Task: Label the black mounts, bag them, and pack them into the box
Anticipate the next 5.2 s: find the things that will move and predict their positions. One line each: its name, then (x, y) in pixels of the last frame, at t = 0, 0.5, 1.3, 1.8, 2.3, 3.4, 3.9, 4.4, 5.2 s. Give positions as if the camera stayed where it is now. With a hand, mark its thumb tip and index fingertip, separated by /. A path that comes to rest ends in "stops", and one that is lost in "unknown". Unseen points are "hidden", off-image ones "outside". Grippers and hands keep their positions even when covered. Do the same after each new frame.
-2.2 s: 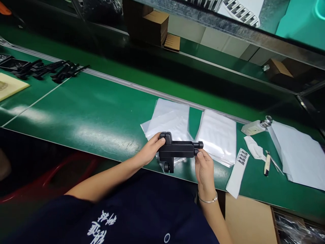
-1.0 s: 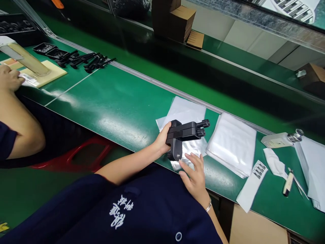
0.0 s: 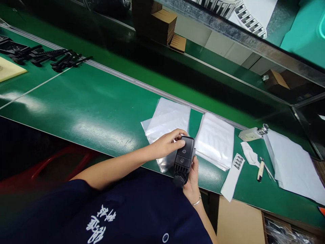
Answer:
black plastic mount: (184, 157) (181, 150) (169, 154) (168, 143) (175, 141) (175, 141) (175, 141) (172, 140) (172, 147)
mostly used label strip: (233, 176) (233, 176) (233, 176) (227, 178) (228, 179) (228, 189) (229, 188) (236, 179) (237, 178)
small sticker label: hidden hidden hidden hidden hidden hidden (267, 189) (228, 171) (176, 148)
left hand: (185, 144)/(188, 136) (169, 140)/(175, 139) (177, 134)/(183, 140) (175, 128)/(171, 126) (207, 162)/(204, 161) (240, 192)/(240, 189) (234, 194)/(240, 190) (173, 133)/(175, 127) (170, 143)/(175, 135)
right hand: (195, 158)/(184, 153) (199, 157)/(194, 150) (221, 166)/(223, 156) (233, 165)/(235, 166) (233, 192)/(234, 194) (238, 194)/(240, 189) (250, 198)/(259, 193) (248, 168)/(246, 167) (181, 146)/(180, 151)

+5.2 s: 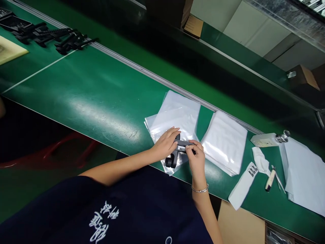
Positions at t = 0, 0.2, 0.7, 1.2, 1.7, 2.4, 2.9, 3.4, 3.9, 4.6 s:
black plastic mount: (178, 147) (178, 147) (179, 147) (185, 150) (180, 150) (214, 165) (213, 165) (203, 168) (192, 172) (193, 141)
small sticker label: (181, 148) (181, 148) (182, 148) (181, 149) (180, 150) hidden hidden hidden (200, 166) hidden
clear plastic bag: (172, 139) (172, 139) (172, 139) (172, 139) (172, 139) (171, 136) (166, 134) (172, 141) (175, 136) (182, 137)
left hand: (176, 142)/(182, 133) (176, 142)/(181, 133) (175, 152)/(180, 150) (179, 154)/(178, 151) (178, 140)/(180, 139) (181, 171)/(187, 158) (163, 155)/(165, 156) (166, 145)/(162, 147) (171, 150)/(170, 153) (194, 157)/(202, 151)
right hand: (187, 146)/(186, 151) (187, 146)/(186, 151) (190, 147)/(188, 150) (191, 153)/(192, 142) (189, 156)/(190, 141) (227, 173)/(233, 164) (226, 173)/(234, 165) unknown

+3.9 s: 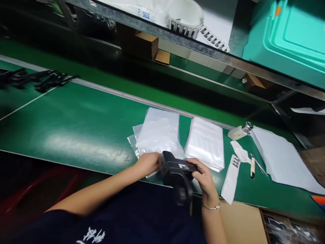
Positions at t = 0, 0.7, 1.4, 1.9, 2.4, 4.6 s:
black plastic mount: (177, 173) (173, 145) (169, 146) (153, 180) (142, 169) hidden
clear plastic bag: (160, 146) (165, 144) (165, 149) (161, 186) (157, 169) hidden
left hand: (158, 160)/(157, 163) (177, 159)/(184, 152) (205, 185)/(215, 186) (154, 179)/(159, 166) (147, 171)/(157, 151) (191, 174)/(185, 167)
right hand: (193, 171)/(187, 161) (179, 162)/(180, 154) (177, 158)/(176, 148) (165, 184)/(162, 180) (227, 150)/(223, 154) unknown

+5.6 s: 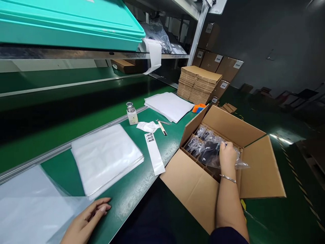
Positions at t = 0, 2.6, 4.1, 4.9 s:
left hand: (107, 208)/(109, 202) outside outside/(33, 192) (26, 219)/(28, 207)
right hand: (223, 145)/(224, 145) outside (70, 229)/(88, 224) (67, 238)/(86, 232)

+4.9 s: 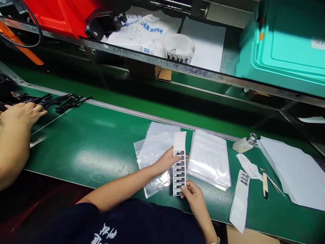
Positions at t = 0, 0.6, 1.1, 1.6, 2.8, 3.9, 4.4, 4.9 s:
long label strip: (179, 165) (171, 163) (166, 148) stops
roll of labels: (179, 49) (179, 49) (181, 48) (190, 57) (186, 58) (188, 54) (189, 51) (190, 49)
left hand: (183, 158)/(183, 152) (173, 159)/(178, 150) (171, 65)/(179, 61) (184, 59)/(188, 59) (182, 56)/(187, 53) (183, 45)/(183, 49) unknown
right hand: (181, 185)/(180, 190) (200, 166)/(197, 167) (201, 104)/(198, 107) (201, 52)/(194, 51) (192, 58)/(190, 55) (188, 46)/(188, 45) unknown

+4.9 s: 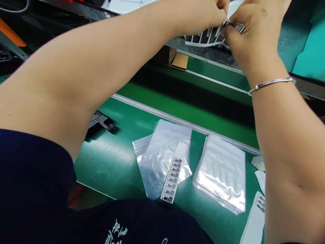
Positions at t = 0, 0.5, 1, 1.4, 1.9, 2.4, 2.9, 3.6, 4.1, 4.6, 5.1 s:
roll of labels: (229, 28) (223, 40) (224, 37) (222, 41) (222, 37) (235, 33) stops
short label strip piece: (203, 37) (205, 44) (205, 40) (197, 44) (195, 42) (197, 99) (182, 156) (178, 161) (181, 156) (182, 151) (180, 152)
left hand: (218, 17)/(216, 28) (212, 35)/(207, 41) (215, 38)/(210, 35) (214, 38)/(212, 40) (207, 34)/(206, 36) (190, 100)/(205, 75) (169, 163)/(174, 155) (173, 164)/(173, 163) (175, 165)/(174, 163) (172, 176)/(176, 169) (172, 176)/(176, 166)
right hand: (223, 28)/(222, 28) (222, 36)/(220, 46) (226, 36)/(222, 45) (226, 36)/(224, 44) (223, 38)/(221, 46) (200, 99)/(197, 99) (188, 153)/(188, 152) (187, 160)/(187, 164) (189, 153)/(190, 152) (183, 144)/(182, 145) (181, 145)/(179, 145)

